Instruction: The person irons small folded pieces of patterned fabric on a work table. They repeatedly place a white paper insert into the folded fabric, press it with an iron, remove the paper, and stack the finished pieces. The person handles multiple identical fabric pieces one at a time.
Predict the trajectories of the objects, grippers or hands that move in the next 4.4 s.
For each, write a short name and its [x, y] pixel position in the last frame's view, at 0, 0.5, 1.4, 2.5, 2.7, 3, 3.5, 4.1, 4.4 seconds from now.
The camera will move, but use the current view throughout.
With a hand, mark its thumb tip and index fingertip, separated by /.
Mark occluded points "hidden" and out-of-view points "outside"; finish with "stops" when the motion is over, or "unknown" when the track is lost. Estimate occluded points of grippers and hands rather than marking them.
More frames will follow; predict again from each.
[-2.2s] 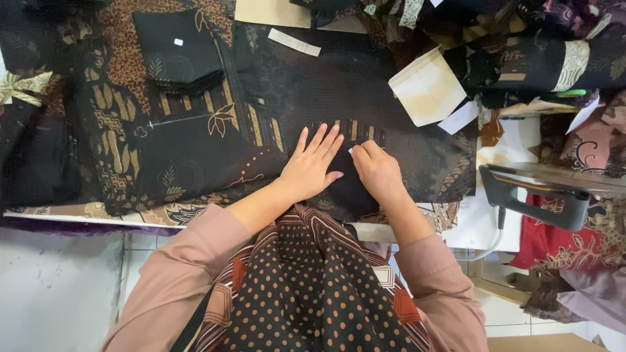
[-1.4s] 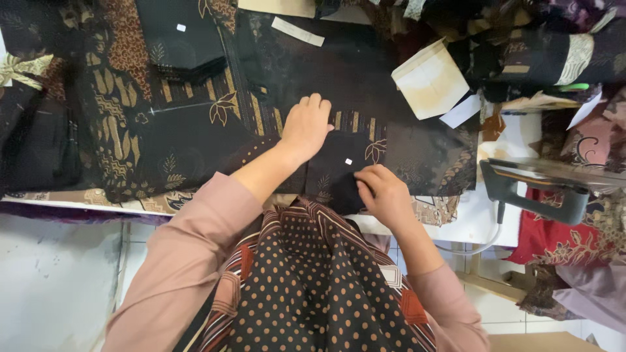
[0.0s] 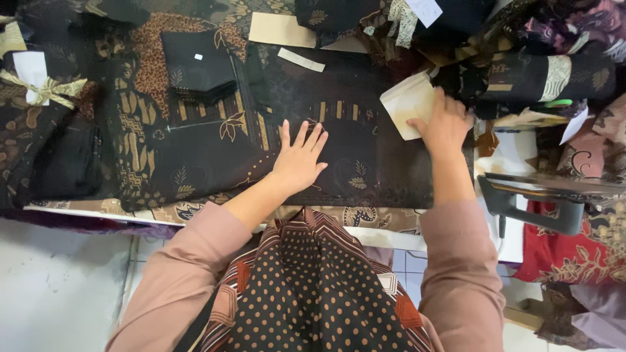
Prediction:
white paper pocket template: [413, 106] [349, 170] [339, 155] [341, 152] [341, 153] stops
left hand: [326, 166]/[324, 131] [313, 168]/[305, 130] [308, 154]/[302, 123] [320, 173]/[322, 147] [320, 173]/[321, 147] [320, 172]/[321, 147] [319, 175]/[320, 142] stops
right hand: [412, 124]/[439, 92] [370, 175]/[386, 147] [349, 181]/[355, 160] [348, 185]/[357, 164] stops

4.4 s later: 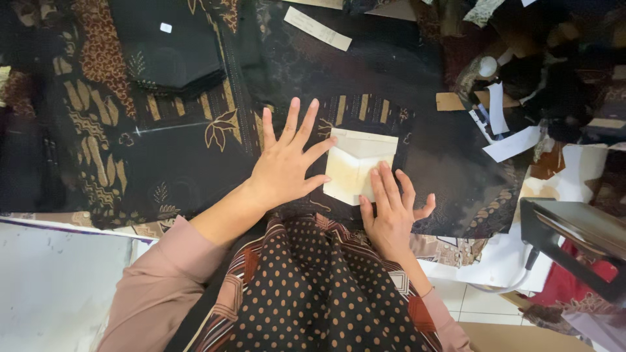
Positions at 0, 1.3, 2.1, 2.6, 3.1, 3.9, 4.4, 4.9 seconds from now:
right hand: [363, 194]/[377, 171] [373, 194]/[377, 173] [386, 198]/[384, 187] stops

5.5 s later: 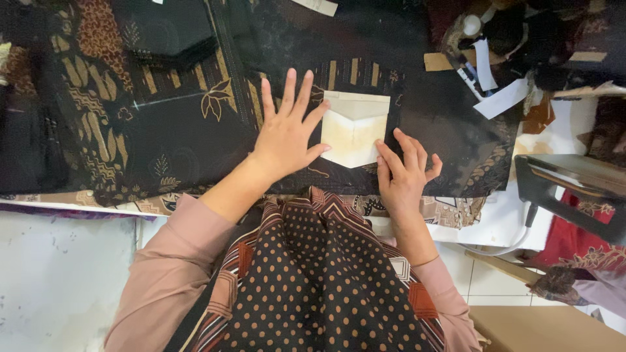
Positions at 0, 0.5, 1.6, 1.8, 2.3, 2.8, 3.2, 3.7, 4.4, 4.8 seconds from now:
black and gold patterned fabric pocket piece: [354, 118] [354, 118] [358, 123] [355, 126] [362, 133] stops
gray electric iron: [576, 191] [576, 191] [576, 191] [576, 191] [588, 183] [429, 100] [424, 112] [423, 114] [384, 108] [408, 113]
left hand: [326, 150]/[324, 105] [355, 160]/[366, 122] [351, 161]/[369, 104] [351, 163]/[378, 87] [356, 162]/[378, 103] [357, 162]/[378, 102] [348, 65]/[353, 57] [349, 79]/[354, 74] [339, 143]/[340, 137] [344, 150]/[331, 97]
right hand: [380, 158]/[378, 146] [379, 159]/[377, 146] [383, 82]/[377, 70] [394, 120]/[392, 98] [624, 200]/outside [401, 52]/[435, 53] [398, 79]/[426, 84] [396, 82]/[423, 86] [352, 73]/[376, 73] [381, 76]/[409, 75]

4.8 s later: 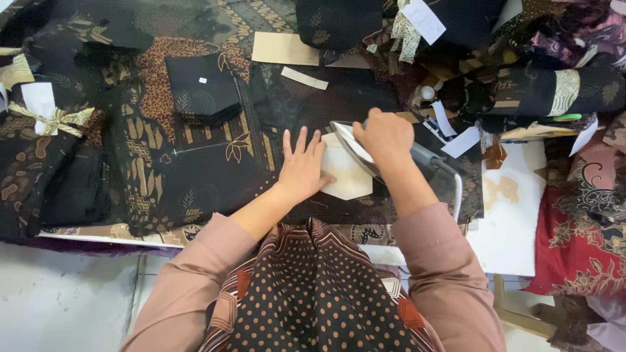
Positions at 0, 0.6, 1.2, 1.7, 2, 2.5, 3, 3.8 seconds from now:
black and gold patterned fabric pocket piece: [346, 166] [346, 166] [346, 166] [345, 170] [346, 180] [340, 176] [357, 150] [345, 171]
white paper pocket template: [346, 167] [346, 167] [343, 165] [345, 169] [344, 180] [338, 174] [340, 171] [344, 164]
gray electric iron: [381, 154] [494, 168] [492, 182] stops
left hand: [333, 181]/[320, 141] [335, 180]/[323, 142] [331, 180]/[320, 142] [331, 181]/[328, 166] [330, 193]/[331, 186] [327, 146]/[327, 131] [358, 187]/[351, 183] [347, 153]/[351, 135]
right hand: [355, 125]/[375, 125] [549, 170]/[530, 175] [346, 127]/[350, 115] [349, 144]/[346, 138] [341, 177]/[339, 164] [336, 177]/[335, 155] [379, 173]/[385, 158] [351, 196]/[347, 190]

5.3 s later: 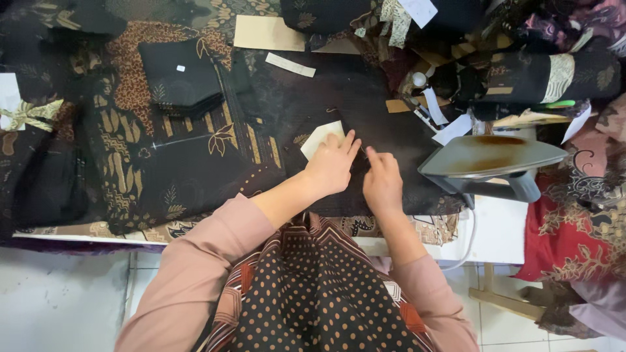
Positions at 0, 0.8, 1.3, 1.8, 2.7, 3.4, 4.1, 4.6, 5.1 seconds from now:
black and gold patterned fabric pocket piece: [333, 152] [332, 152] [329, 152] [331, 147] [334, 152] [328, 156] [321, 157] [321, 158] [325, 165]
white paper pocket template: [326, 145] [324, 145] [323, 145] [331, 150] [333, 155] [329, 159] [323, 161] [325, 161] hidden
gray electric iron: [489, 168] [474, 153] [394, 161] [384, 139] [396, 164] [376, 150] [374, 162] [357, 146] [355, 174]
left hand: [344, 173]/[356, 138] [342, 175]/[350, 140] [343, 175]/[347, 141] [327, 124]/[327, 115] [343, 128]/[340, 127] [312, 141]/[315, 125] [315, 145]/[314, 144] [333, 178]/[321, 158] [297, 155]/[309, 136]
right hand: [373, 170]/[369, 149] [497, 161]/[504, 153] [369, 135]/[395, 136] [351, 114]/[378, 111] [366, 142]/[393, 142] [347, 129]/[371, 125] [342, 144]/[368, 143] [326, 126]/[348, 120] [319, 169]/[336, 158]

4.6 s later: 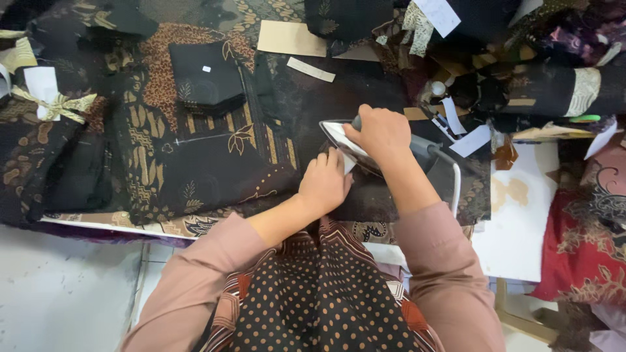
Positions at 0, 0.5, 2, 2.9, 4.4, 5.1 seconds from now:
black and gold patterned fabric pocket piece: [337, 158] [341, 165] [350, 158] [351, 154] stops
white paper pocket template: [341, 161] hidden [343, 155] [345, 152] stops
gray electric iron: [374, 148] [371, 175] [487, 154] [487, 154] [391, 197] [363, 177]
left hand: [349, 179]/[337, 158] [315, 154]/[328, 136] [326, 192]/[324, 168] [339, 173]/[354, 167] [336, 172]/[364, 150] [317, 148]/[318, 125]
right hand: [344, 127]/[366, 122] [336, 169]/[353, 159] [365, 186]/[361, 174] [363, 177]/[371, 168] [360, 193]/[383, 187] [327, 176]/[345, 165]

